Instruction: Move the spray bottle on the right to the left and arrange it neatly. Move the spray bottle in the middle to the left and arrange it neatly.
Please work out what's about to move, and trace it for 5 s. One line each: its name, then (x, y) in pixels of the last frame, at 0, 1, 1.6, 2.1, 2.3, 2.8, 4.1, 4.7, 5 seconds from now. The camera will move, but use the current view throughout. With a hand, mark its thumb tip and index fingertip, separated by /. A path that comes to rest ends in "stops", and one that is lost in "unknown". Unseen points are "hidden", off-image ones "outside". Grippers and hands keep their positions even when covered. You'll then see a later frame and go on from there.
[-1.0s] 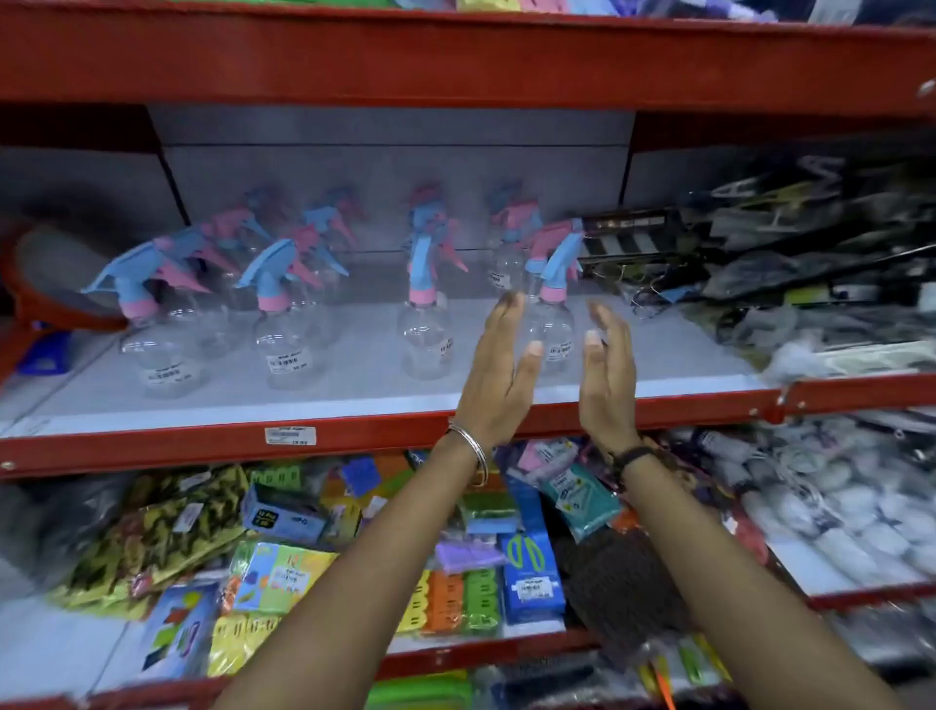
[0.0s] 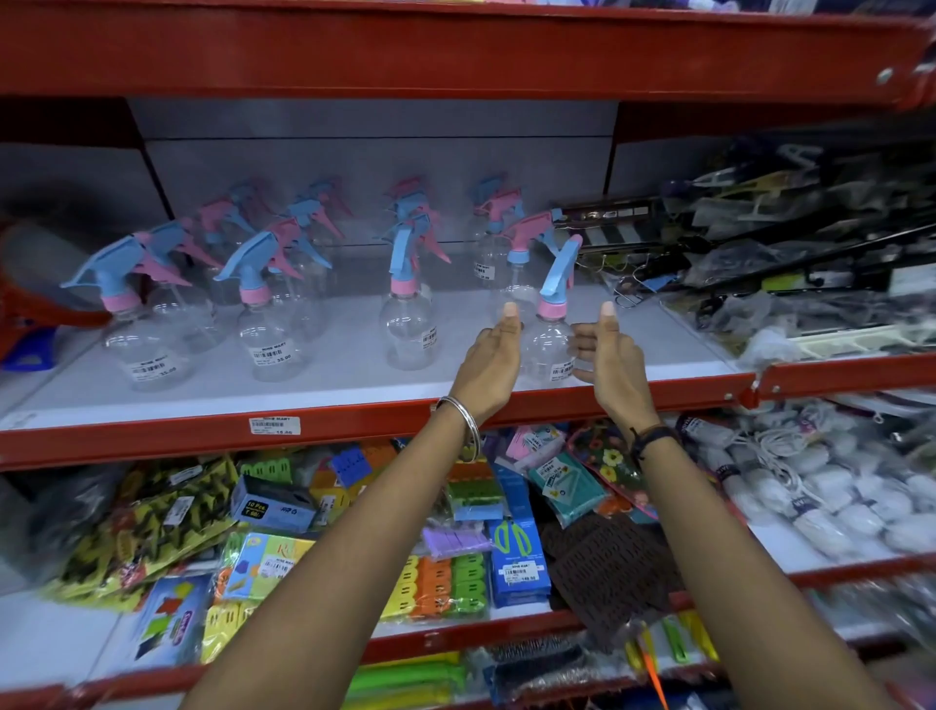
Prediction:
clear spray bottle with blue and pink trigger: (408, 310) (403, 310) (403, 343) stops
clear spray bottle with blue and pink trigger: (265, 319) (265, 319) (265, 319) (265, 319) (265, 319) (254, 326) (219, 354) stops
clear spray bottle with blue and pink trigger: (137, 326) (137, 326) (137, 326) (137, 326) (137, 326) (137, 326) (131, 327) (100, 358) (99, 362)
left hand: (518, 296)/(538, 333) (352, 259)/(389, 284) (344, 299)/(395, 317) (165, 317)/(218, 308) (186, 292)/(227, 299) (164, 289)/(242, 301) outside/(106, 320) outside/(7, 377) outside/(63, 366)
right hand: (610, 301)/(565, 333) (447, 263)/(428, 295) (467, 301)/(429, 331) (436, 323)/(399, 320) (311, 307)/(290, 309) (278, 284)/(251, 311) (95, 298)/(151, 332) (68, 313)/(116, 340) (76, 321)/(85, 376)

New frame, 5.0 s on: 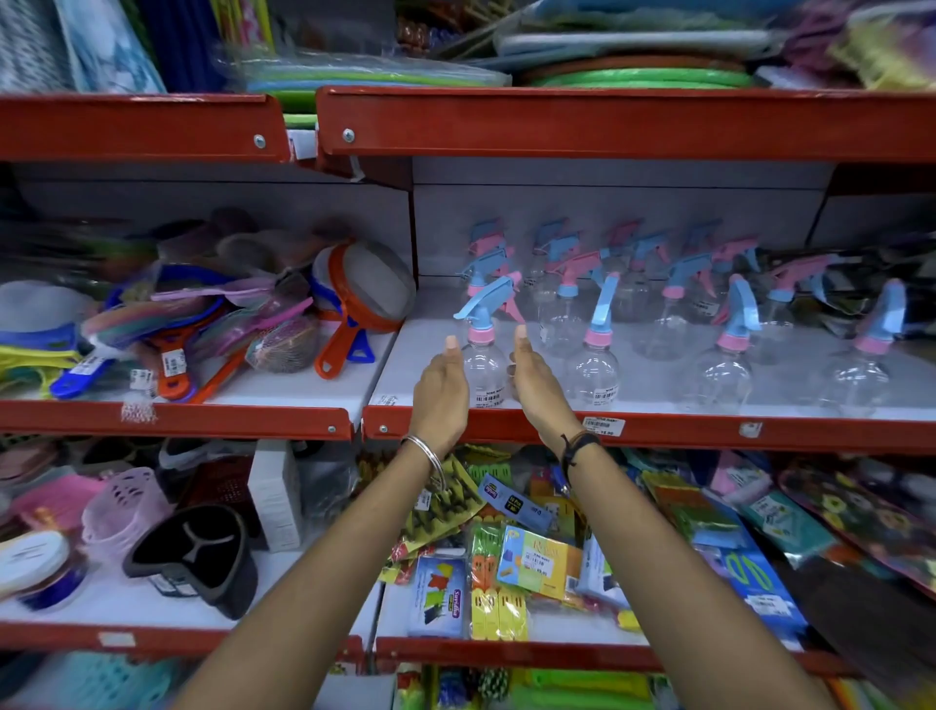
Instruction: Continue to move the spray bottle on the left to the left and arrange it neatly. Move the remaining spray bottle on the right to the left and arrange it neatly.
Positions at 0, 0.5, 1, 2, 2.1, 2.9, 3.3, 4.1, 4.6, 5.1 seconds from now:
left hand: (449, 337)/(470, 358) (453, 345)/(467, 347) (451, 350)/(431, 343) (585, 349)/(590, 347) (584, 349)/(594, 348) (707, 389)/(683, 367) (748, 379)/(723, 368) (734, 344)/(702, 346) (833, 385)/(804, 371) (905, 363)/(863, 363)
right hand: (519, 322)/(499, 366) (529, 325)/(491, 353) (527, 345)/(509, 370) (667, 337)/(607, 354) (659, 342)/(608, 368) (773, 370)/(740, 367) (810, 338)/(734, 345) (855, 363)/(765, 373) outside/(885, 367) outside/(871, 356)

